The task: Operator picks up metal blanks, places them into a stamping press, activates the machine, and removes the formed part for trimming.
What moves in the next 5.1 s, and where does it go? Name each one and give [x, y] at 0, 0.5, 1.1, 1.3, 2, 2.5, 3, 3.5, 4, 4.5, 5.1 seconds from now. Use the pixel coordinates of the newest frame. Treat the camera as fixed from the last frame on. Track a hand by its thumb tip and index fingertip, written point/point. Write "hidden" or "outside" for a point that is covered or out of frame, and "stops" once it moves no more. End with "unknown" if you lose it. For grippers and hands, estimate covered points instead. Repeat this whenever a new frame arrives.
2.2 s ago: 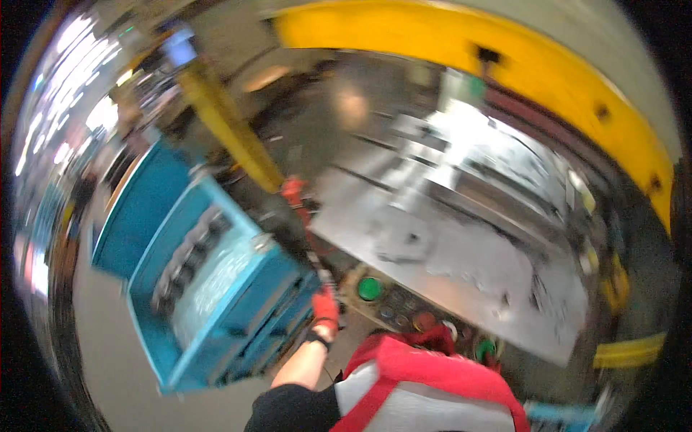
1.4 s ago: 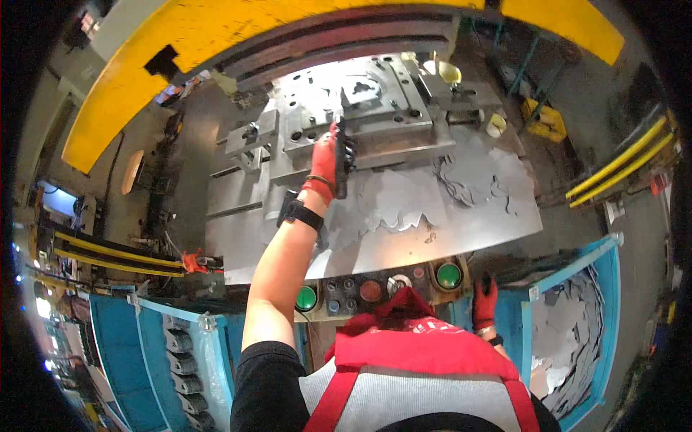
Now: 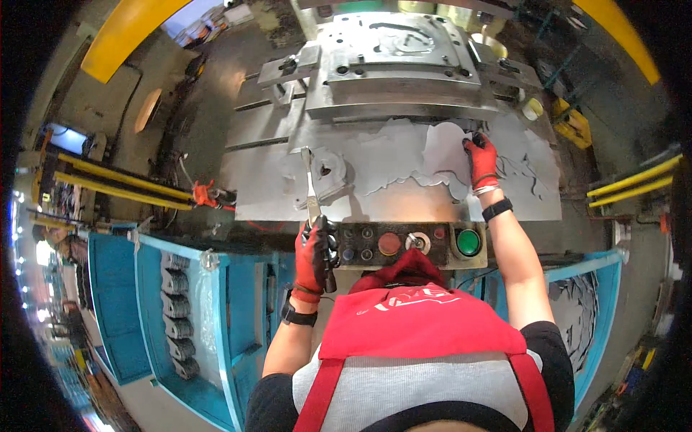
metal pliers: [313, 202] [383, 188] [316, 160] [276, 190] [253, 249] [298, 252] [296, 255] [297, 264] [336, 133] [377, 65] [301, 214]
flat sheet-metal plate: [447, 154] [426, 194] [413, 101] [419, 46] [402, 43] [402, 43] [402, 43] [402, 43] [402, 43] [409, 36] [315, 164]
left hand: [318, 226]/[330, 226] [389, 232]/[398, 214] [337, 198]/[316, 175] [304, 219]/[286, 200] [275, 254]/[263, 251] [322, 251]/[301, 250] [322, 249]/[299, 252] [293, 256]/[295, 259] [333, 146]/[353, 150] [368, 66]/[383, 86] [298, 232]/[317, 242]
right hand: [465, 142]/[469, 133] [451, 174]/[439, 148] [461, 97]/[453, 81] [456, 44]/[454, 41] [464, 95]/[464, 80] [467, 251]/[479, 244] [465, 249]/[480, 242] [467, 248]/[481, 241] [468, 250]/[479, 243] [502, 252]/[507, 245] [374, 204]/[367, 172]

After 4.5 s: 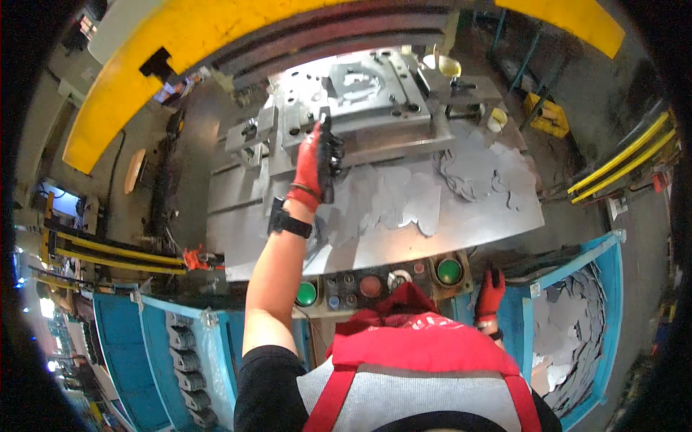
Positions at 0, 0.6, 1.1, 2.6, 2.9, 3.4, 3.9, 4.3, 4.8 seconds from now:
metal pliers: [325, 121] [280, 271] [261, 272] [236, 295] [283, 301] [287, 297] [287, 298] [248, 295] [332, 123]
flat sheet-metal plate: [355, 82] [287, 222] [290, 231] [290, 231] [290, 231] [290, 231] [290, 231] [290, 231] hidden
flat sheet-metal plate: hidden [352, 214] [358, 223] [352, 88] stops
left hand: [318, 124]/[335, 141] [279, 287]/[299, 294] [263, 290]/[278, 290] [243, 299]/[255, 297] [291, 299]/[284, 300] [309, 294]/[289, 299] [309, 296]/[287, 301] [261, 300]/[265, 293] [325, 128]/[346, 144]
right hand: [487, 271]/[491, 264] [350, 249]/[339, 221] [383, 223]/[374, 211] [404, 121]/[404, 107] [482, 269]/[491, 261] [451, 273]/[466, 267] [454, 274]/[469, 269] stops

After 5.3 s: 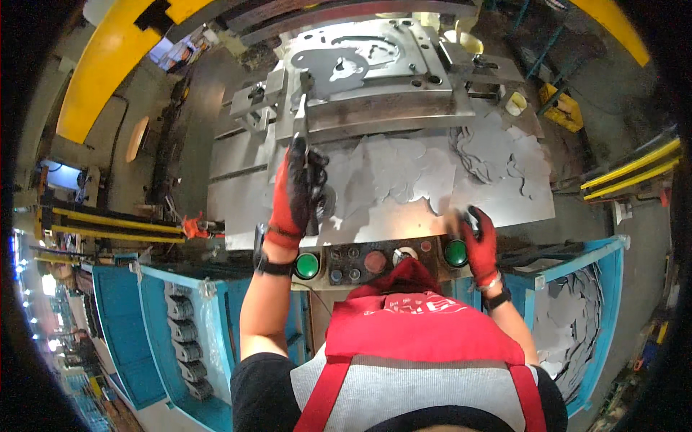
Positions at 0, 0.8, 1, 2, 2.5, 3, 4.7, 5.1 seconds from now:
metal pliers: [301, 124] [276, 254] [275, 243] [298, 195] [217, 266] [249, 280] [244, 264] [341, 92]
flat sheet-metal plate: [328, 70] [289, 207] [289, 207] [289, 207] [289, 207] [289, 207] [289, 207] hidden
flat sheet-metal plate: hidden [364, 195] [371, 181] [400, 115] [366, 48] [361, 54] stops
left hand: [295, 144]/[320, 163] [278, 271]/[293, 276] [293, 261]/[291, 251] [327, 226]/[330, 214] [243, 275]/[242, 266] [266, 282]/[257, 280] [256, 283]/[268, 276] [329, 95]/[353, 113]
right hand: [466, 227]/[473, 210] [371, 211]/[361, 196] [385, 188]/[383, 177] [440, 112]/[439, 88] [388, 37]/[390, 34] [458, 136]/[459, 119] [461, 255]/[469, 249] [465, 257]/[471, 252]

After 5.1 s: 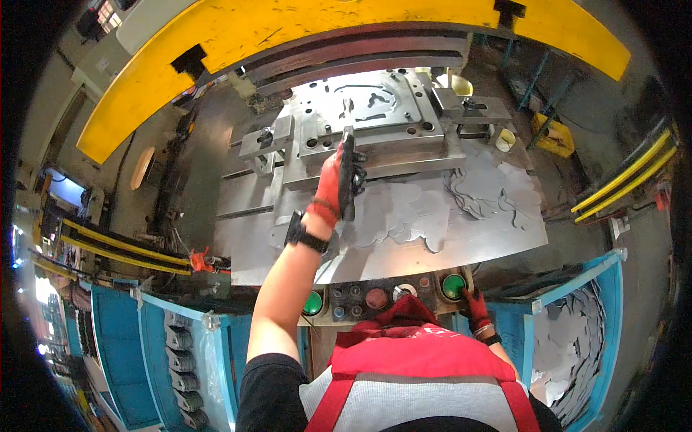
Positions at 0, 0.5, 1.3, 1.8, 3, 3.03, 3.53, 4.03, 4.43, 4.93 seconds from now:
metal pliers: [348, 140] [296, 189] [310, 267] [308, 253] [273, 319] [277, 319] [290, 310] [290, 310] [276, 320] [329, 161]
flat sheet-metal plate: [364, 104] [320, 125] [296, 237] stops
flat sheet-metal plate: hidden hidden [372, 226] [417, 139] [368, 104] stops
left hand: [337, 143]/[358, 160] [292, 208]/[314, 221] [317, 288]/[314, 282] [316, 275]/[308, 264] [281, 316]/[276, 317] [286, 317]/[280, 316] [307, 309]/[295, 310] [310, 305]/[291, 309] [280, 317]/[281, 320] [322, 179]/[346, 190]
right hand: [464, 291]/[469, 287] [479, 264]/[487, 251] [372, 235]/[365, 223] [450, 116]/[445, 109] [488, 234]/[494, 223] [494, 251]/[501, 242] [456, 289]/[473, 281] stops

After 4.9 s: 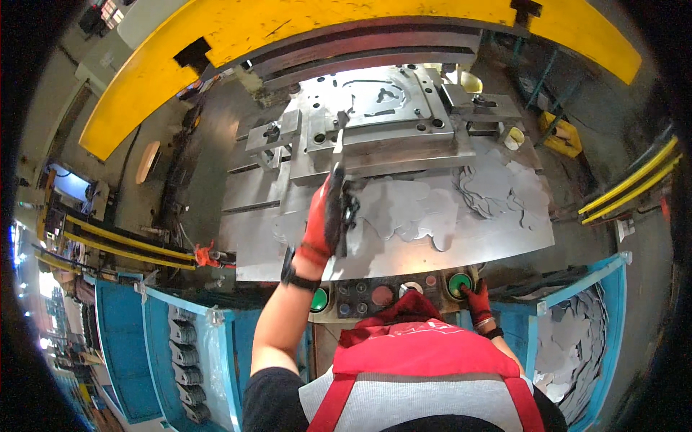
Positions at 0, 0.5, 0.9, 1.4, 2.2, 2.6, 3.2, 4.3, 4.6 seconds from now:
metal pliers: [337, 157] [344, 136] [296, 265] [294, 283] [324, 257] [348, 252] [327, 243] [257, 308] [301, 313]
flat sheet-metal plate: [375, 98] [363, 94] [308, 204] [303, 234] stops
flat sheet-metal plate: hidden hidden hidden [390, 211] [390, 238] [389, 247] [395, 195] [374, 97] [374, 97]
left hand: [330, 174]/[354, 186] [338, 150]/[360, 170] [295, 279]/[314, 289] [295, 298]/[307, 303] [336, 288]/[333, 271] [360, 284]/[356, 261] [351, 273]/[346, 257] [275, 309]/[264, 308] [305, 314]/[302, 308]
right hand: [463, 287]/[478, 278] [481, 281]/[494, 269] [423, 232]/[428, 211] [389, 229]/[390, 197] [406, 241]/[399, 233] [408, 224]/[407, 224] [444, 191]/[438, 164] [444, 168]/[443, 155] [491, 284]/[497, 276]

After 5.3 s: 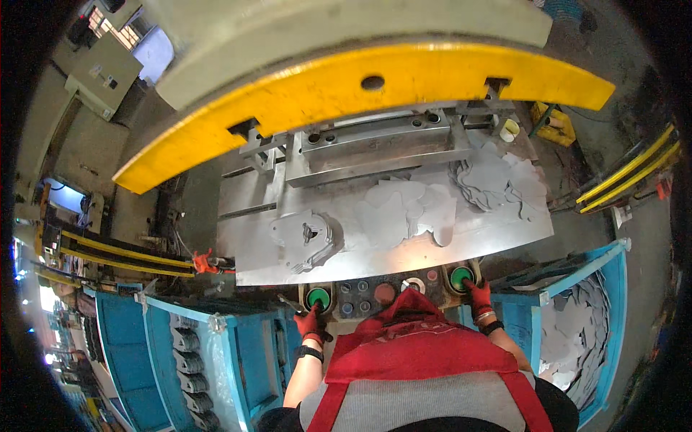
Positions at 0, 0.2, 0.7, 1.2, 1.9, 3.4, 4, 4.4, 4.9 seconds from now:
metal pliers: [298, 309] [299, 310] [256, 313] [356, 132] [300, 257] [248, 285] [246, 300] [300, 313] [300, 307]
flat sheet-metal plate: [366, 95] [366, 95] [366, 95] [366, 95] [304, 193] [301, 237] stops
flat sheet-metal plate: hidden hidden hidden hidden [397, 229] [385, 93] [368, 94] stops
left hand: [318, 303]/[300, 307] [317, 303]/[300, 306] [265, 316]/[272, 308] [348, 140]/[368, 159] [295, 280]/[317, 286] [250, 300]/[270, 300] [253, 311]/[267, 306] [298, 310]/[298, 312] [317, 301]/[298, 305]
right hand: [465, 280]/[476, 274] [466, 280]/[479, 275] [466, 279]/[473, 274] [472, 285]/[478, 278] [387, 261]/[387, 228] [404, 75]/[407, 74] [395, 104]/[395, 89] [497, 269]/[501, 264] [465, 281]/[476, 275]

